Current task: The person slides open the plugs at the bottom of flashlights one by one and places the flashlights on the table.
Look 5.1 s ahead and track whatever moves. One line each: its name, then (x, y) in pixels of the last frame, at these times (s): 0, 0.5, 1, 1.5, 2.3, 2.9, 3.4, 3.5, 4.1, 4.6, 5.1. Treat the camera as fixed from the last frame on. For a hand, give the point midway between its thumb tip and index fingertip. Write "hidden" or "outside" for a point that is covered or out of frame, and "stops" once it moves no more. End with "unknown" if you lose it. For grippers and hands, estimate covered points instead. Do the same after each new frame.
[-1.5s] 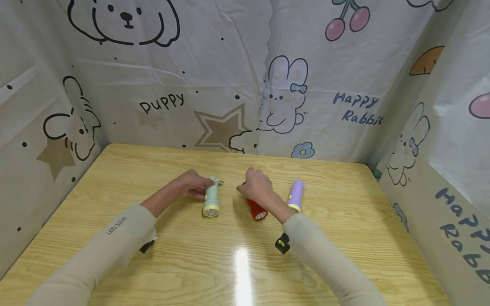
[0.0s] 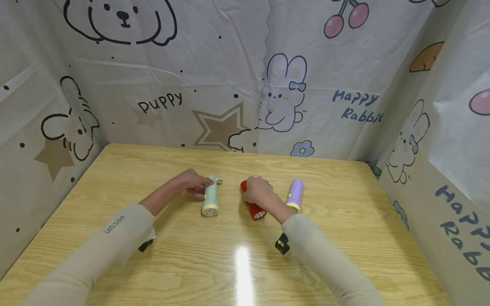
red flashlight: (253, 201) (252, 200) (253, 199) (255, 195) (256, 189) (254, 176) (251, 171) stops
left hand: (205, 183) (205, 183) (204, 183) (204, 180) (208, 160) (217, 156) (225, 155) (227, 155) (233, 154) (234, 154) (237, 155)
right hand: (243, 192) (243, 192) (242, 190) (245, 187) (248, 184) (247, 172) (245, 166) stops

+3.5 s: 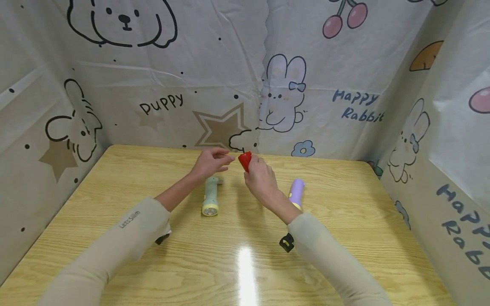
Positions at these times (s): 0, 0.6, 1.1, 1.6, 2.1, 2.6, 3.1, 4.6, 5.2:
left hand: (227, 155) (233, 155) (235, 155) (237, 155) (240, 153) (241, 151) (243, 150) (245, 151) (241, 149)

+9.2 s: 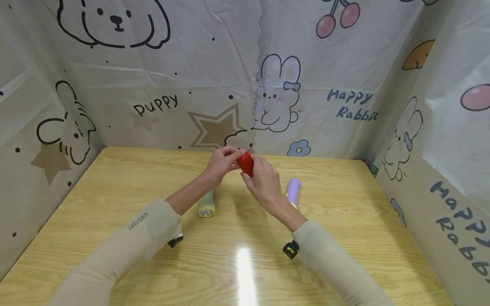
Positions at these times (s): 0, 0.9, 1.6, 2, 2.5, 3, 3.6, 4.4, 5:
red flashlight: (250, 170) (249, 172) (249, 179) (250, 182) (249, 183) (249, 183) (248, 184) (247, 187) (246, 190)
left hand: (239, 153) (239, 157) (241, 162) (241, 164) (241, 166) (242, 168) (241, 169) (241, 174) (240, 176)
right hand: (243, 165) (241, 166) (240, 172) (242, 175) (240, 176) (241, 177) (240, 178) (239, 182) (238, 184)

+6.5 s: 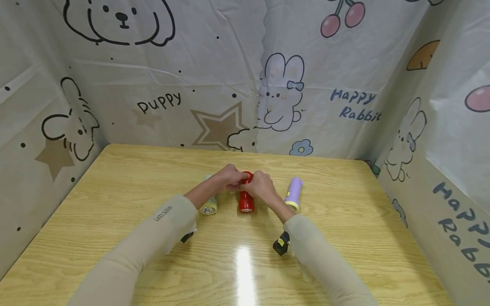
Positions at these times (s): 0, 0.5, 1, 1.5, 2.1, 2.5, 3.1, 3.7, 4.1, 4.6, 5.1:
right hand: (239, 186) (239, 186) (238, 186) (239, 187) (239, 188) (240, 187) (247, 183) (258, 179) (265, 173) (273, 175) (276, 179)

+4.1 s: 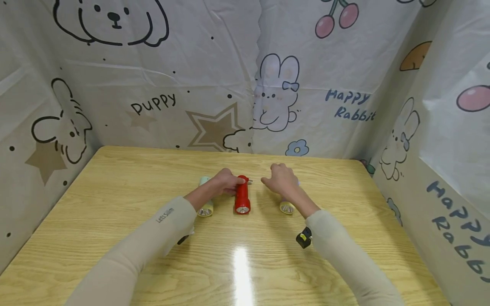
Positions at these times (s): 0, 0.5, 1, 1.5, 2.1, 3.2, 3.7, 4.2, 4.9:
right hand: (262, 174) (269, 176) (273, 179) (276, 186) (277, 189) (282, 192) (282, 191) (283, 190) (284, 185)

